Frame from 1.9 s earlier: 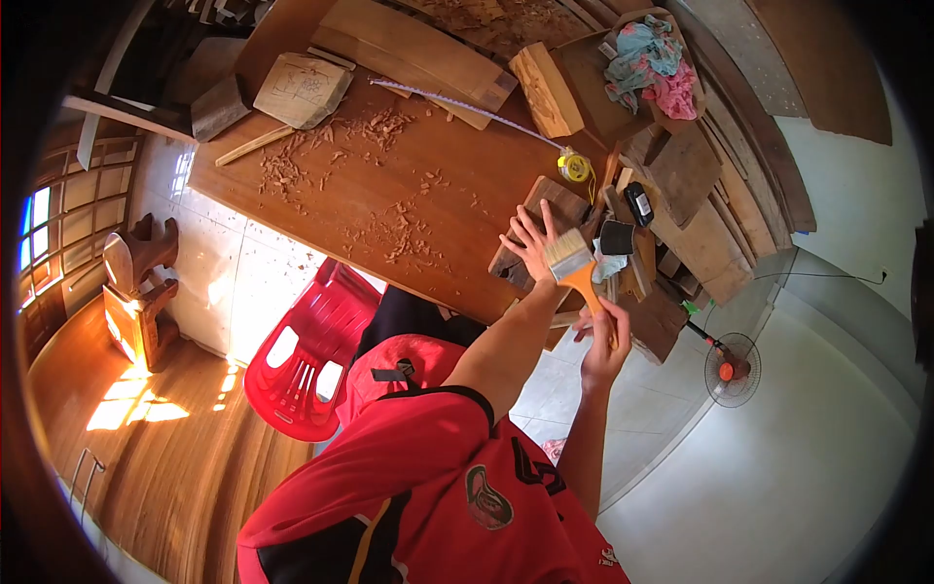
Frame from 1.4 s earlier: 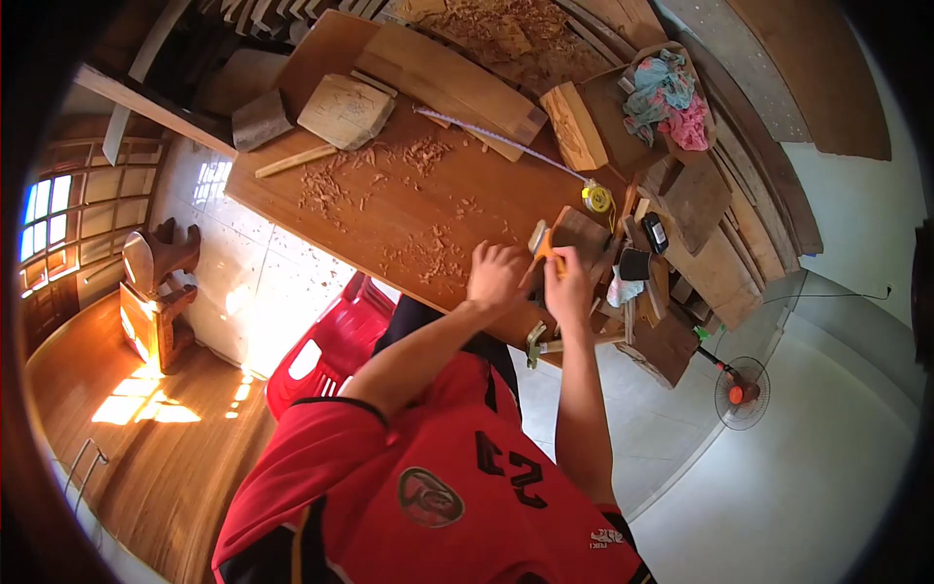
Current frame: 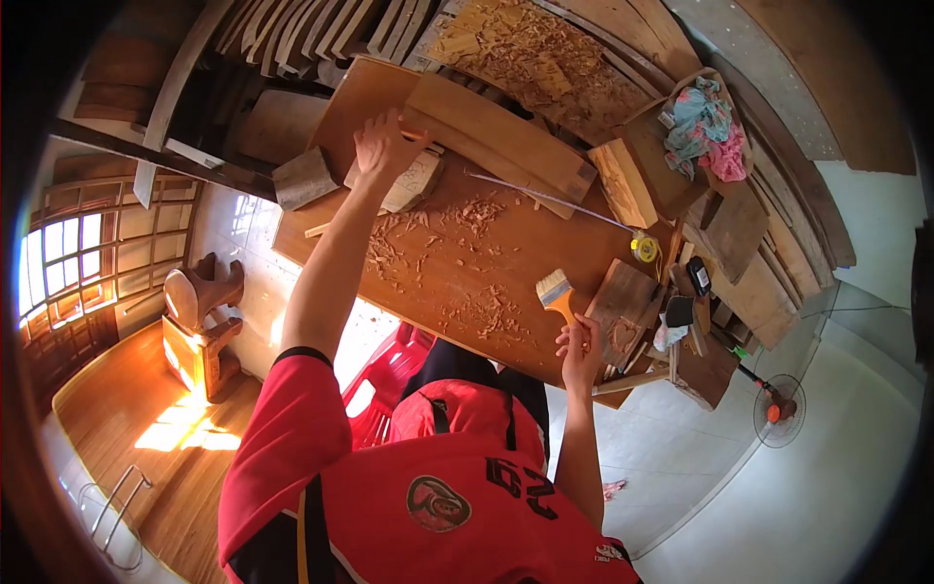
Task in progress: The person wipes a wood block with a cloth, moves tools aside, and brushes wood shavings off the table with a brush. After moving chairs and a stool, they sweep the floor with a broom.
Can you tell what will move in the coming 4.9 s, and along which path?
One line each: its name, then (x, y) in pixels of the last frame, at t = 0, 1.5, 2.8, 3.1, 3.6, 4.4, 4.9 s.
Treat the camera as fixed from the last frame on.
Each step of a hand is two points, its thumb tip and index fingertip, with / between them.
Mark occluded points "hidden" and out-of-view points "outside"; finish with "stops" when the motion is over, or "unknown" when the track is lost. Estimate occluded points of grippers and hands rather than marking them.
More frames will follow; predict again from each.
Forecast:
orange-handled paintbrush: (558, 298) (533, 364) (542, 320) (533, 317) (541, 321) stops
pale wide wood block: (403, 175) (618, 332) (629, 326) stops
bunch of short wood sticks: (426, 145) (426, 145) (417, 142) (412, 137) (393, 133) (408, 127) (407, 147)
left hand: (428, 138)/(400, 118) (609, 373)/(657, 316) (442, 156)/(388, 120) (432, 154)/(393, 124) (397, 145)/(387, 138) (435, 142)/(416, 156) (445, 158)/(427, 168)
right hand: (574, 325)/(573, 317) (536, 373)/(538, 363) (558, 353)/(560, 341) (552, 351)/(553, 339) (559, 357)/(560, 344) stops

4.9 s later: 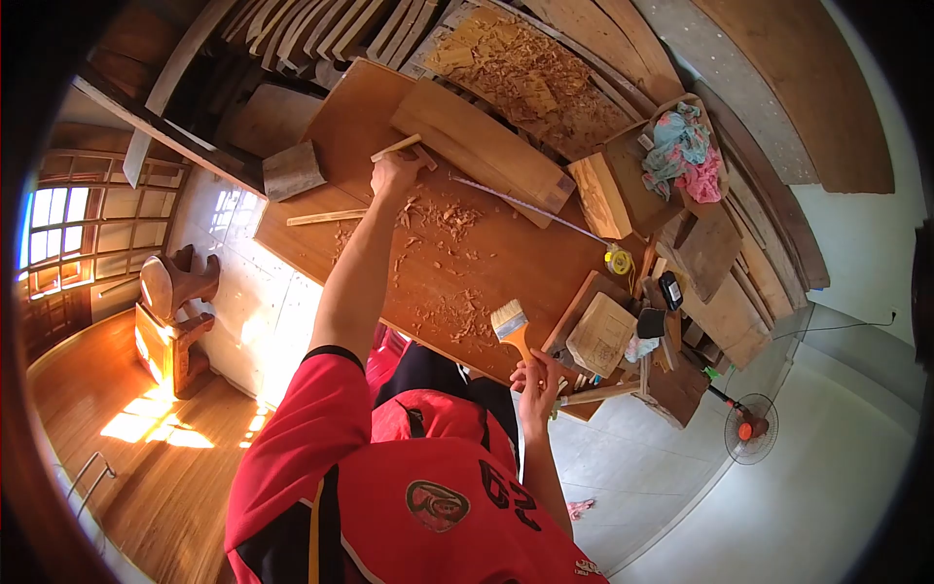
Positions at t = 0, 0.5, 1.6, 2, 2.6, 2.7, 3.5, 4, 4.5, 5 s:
orange-handled paintbrush: (514, 330) (520, 333) (520, 335) (542, 355) (521, 369) (515, 381) (471, 300) (435, 296) (389, 307) (475, 285)
bunch of short wood sticks: (397, 147) (410, 162) (316, 209) (324, 214) (346, 309) (350, 320) (350, 346) (343, 348) (339, 362) (343, 350)
long thin wood stick: (327, 216) (327, 216) (337, 215) (342, 213) (353, 304) (359, 316) (366, 339) (355, 343) (351, 357) (355, 350)
left hand: (431, 161)/(413, 170) (423, 166)/(403, 155) (325, 207)/(319, 207) (336, 221)/(328, 210) (359, 308)/(353, 307) (365, 317)/(359, 318) (365, 341)/(359, 342) (354, 346)/(349, 348) (349, 359)/(345, 360) (352, 347)/(351, 350)
right hand: (532, 362)/(533, 351) (540, 366)/(539, 355) (543, 365)/(540, 355) (542, 372)/(547, 364) (519, 388)/(519, 377) (515, 397)/(515, 389) (478, 323)/(478, 309) (446, 323)/(444, 310) (394, 322)/(393, 312) (478, 286)/(480, 280)

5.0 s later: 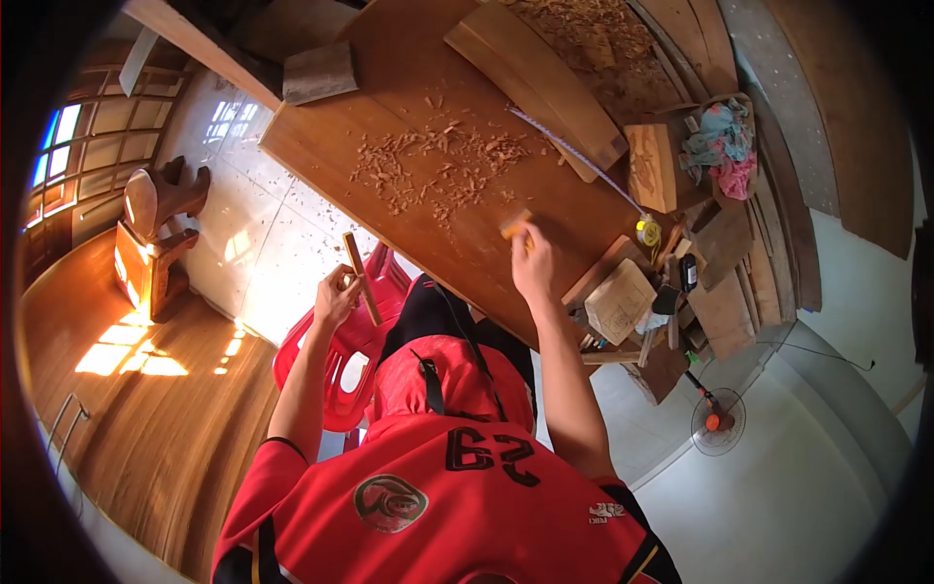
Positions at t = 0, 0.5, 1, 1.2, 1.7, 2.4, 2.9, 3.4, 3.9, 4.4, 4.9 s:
orange-handled paintbrush: (517, 228) (561, 170) (517, 150) (555, 185) (623, 317) (535, 178) (542, 176) (525, 159) (471, 175) (444, 189) (415, 210)
bunch of short wood sticks: (350, 279) (413, 272) (484, 286) (508, 281) (598, 261) (571, 264) stops
long thin wood stick: (360, 279) (431, 272) (496, 293) (513, 311) (599, 276) (581, 266) stops
grey wood block: (320, 73) (320, 73) (320, 73) (320, 73) (320, 73) (320, 73) (316, 94) (308, 190) (278, 149) (277, 134) (278, 134)
left hand: (361, 276)/(357, 280) (426, 277)/(422, 272) (498, 295)/(489, 284) (523, 288)/(511, 281) (591, 282)/(576, 254) (327, 139)/(317, 110) (328, 111)/(301, 58) (313, 171)/(271, 196) (298, 139)/(249, 163) (302, 117)/(250, 134) (301, 118)/(251, 136)
right hand: (521, 229)/(522, 223) (549, 182)/(551, 174) (515, 181)/(515, 166) (551, 238)/(553, 218) (615, 347)/(617, 332) (542, 188)/(536, 185) (536, 198)/(537, 189) (520, 184)/(519, 175) (473, 204)/(474, 200) (460, 188)/(453, 194) (422, 210)/(422, 218)

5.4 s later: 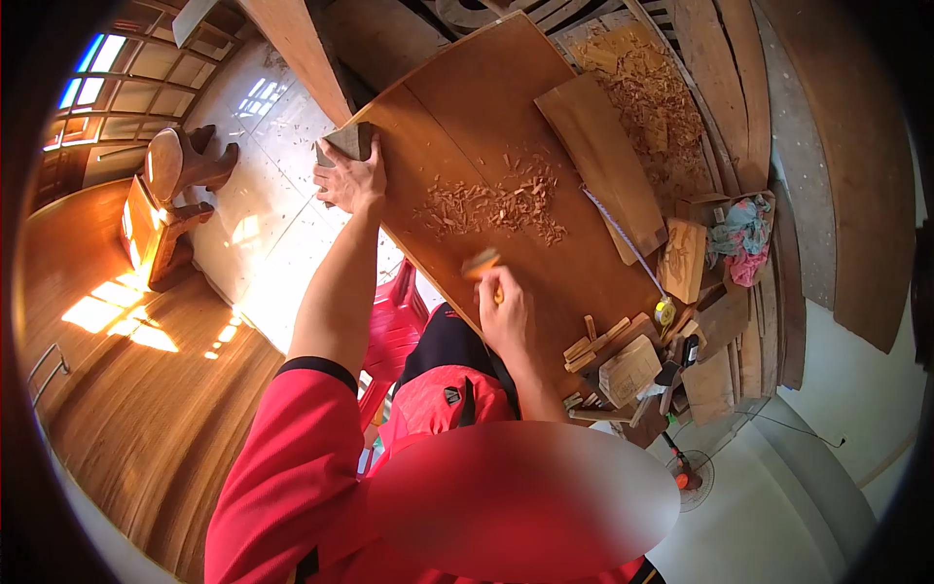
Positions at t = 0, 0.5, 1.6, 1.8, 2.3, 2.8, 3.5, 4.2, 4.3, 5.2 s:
orange-handled paintbrush: (483, 267) (455, 257) (403, 219) (465, 137) (395, 130) (499, 62) (562, 341) (618, 362) (618, 362) (646, 352)
grey wood block: (346, 147) (345, 149) (345, 148) (344, 148) (346, 146) (346, 148) (398, 147) (396, 162) stops
stacked long wooden planks: (603, 165) (603, 165) (603, 165) (603, 165) (603, 165) (603, 165) (603, 165) (612, 181) (616, 183) (550, 339)
left hand: (377, 137)/(319, 141) (376, 138)/(318, 141) (376, 137)/(318, 141) (377, 137)/(319, 141) (376, 136)/(318, 139) (373, 138)/(316, 141) (420, 147)/(365, 127) (600, 171)/(642, 152) (599, 178)/(644, 156) (538, 366)/(537, 315)
right hand: (485, 274)/(483, 276) (463, 280)/(459, 279) (422, 230)/(417, 225) (466, 166)/(464, 163) (414, 130)/(411, 131) (496, 81)/(497, 83) (561, 374)/(556, 365) (608, 395)/(606, 386) (609, 396)/(605, 386) (644, 387)/(643, 372)

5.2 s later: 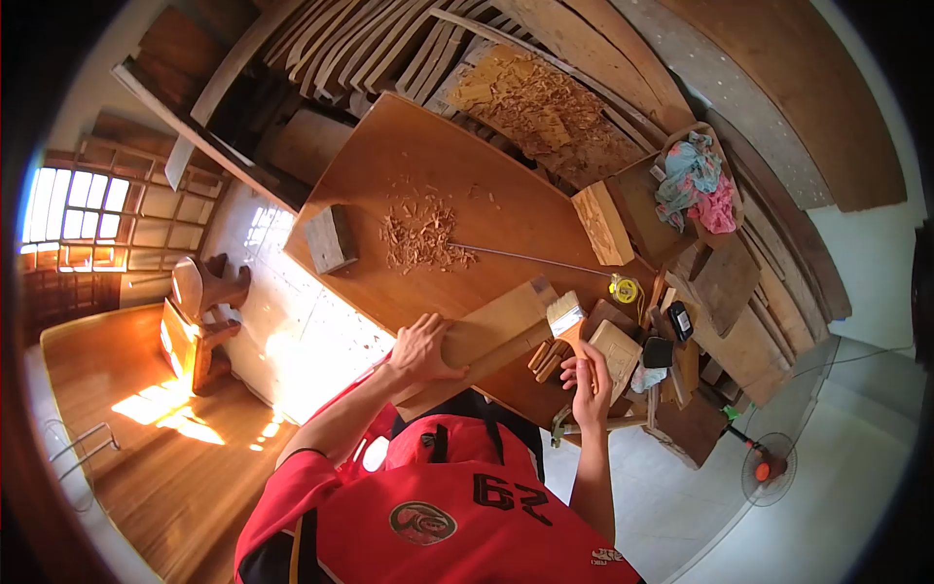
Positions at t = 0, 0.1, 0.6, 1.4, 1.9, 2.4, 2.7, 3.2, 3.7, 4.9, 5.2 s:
orange-handled paintbrush: (569, 323) (570, 311) (537, 255) (466, 258) (474, 212) (442, 219) (475, 157) (402, 214) (367, 245) (410, 107) (412, 102)
stacked long wooden planks: (479, 345) (487, 348) (491, 329) stops
left hand: (464, 369)/(451, 323) (471, 372)/(461, 327) (479, 329)/(467, 294) (465, 297)/(459, 294) (454, 302)/(448, 304) stops
right hand: (582, 361)/(578, 346) (586, 349)/(586, 330) (551, 284)/(544, 277) (488, 270)/(487, 260) (487, 228)/(487, 216) (461, 217)/(458, 211) (483, 163)/(483, 156) (414, 216)/(414, 212) (379, 244)/(379, 241) (415, 101)/(419, 102) (406, 98)/(413, 102)

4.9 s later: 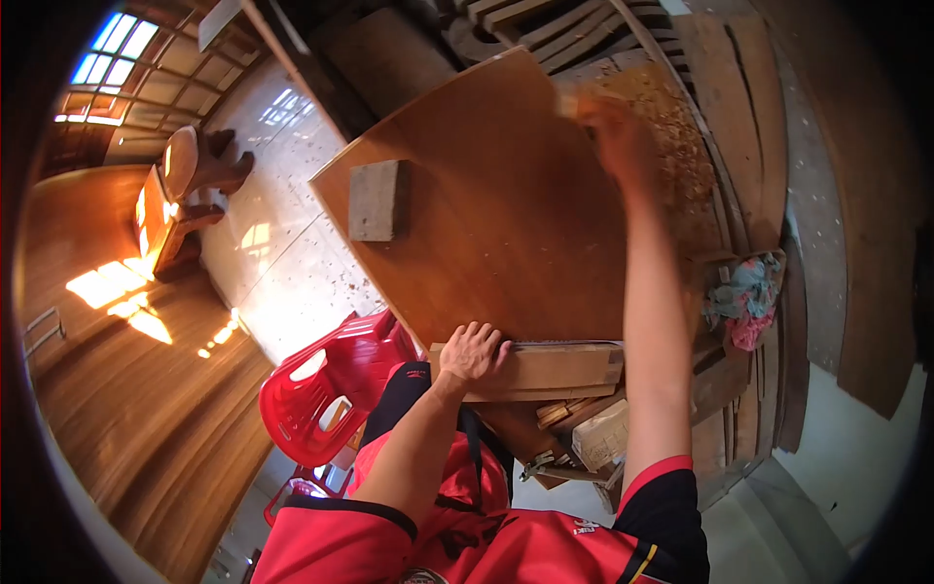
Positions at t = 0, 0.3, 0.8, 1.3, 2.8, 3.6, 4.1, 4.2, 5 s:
orange-handled paintbrush: (578, 107) (568, 90) (476, 254) (568, 210) (533, 417) (516, 494) (483, 491) (486, 482) (480, 474)
left hand: (507, 343)/(495, 340) (507, 344)/(495, 341) (506, 343)/(494, 341) (505, 345)/(494, 343) (503, 349)/(499, 338) (413, 442)/(401, 437) (427, 468)/(423, 465) (433, 452)/(429, 450) (460, 414)/(456, 409)
right hand: (592, 107)/(589, 106) (565, 82)/(566, 88) (500, 264)/(495, 254) (597, 236)/(592, 222) (550, 447)/(552, 432) (537, 516)/(534, 505) (496, 512)/(492, 505) (495, 503)/(493, 496) (484, 492)/(483, 486)

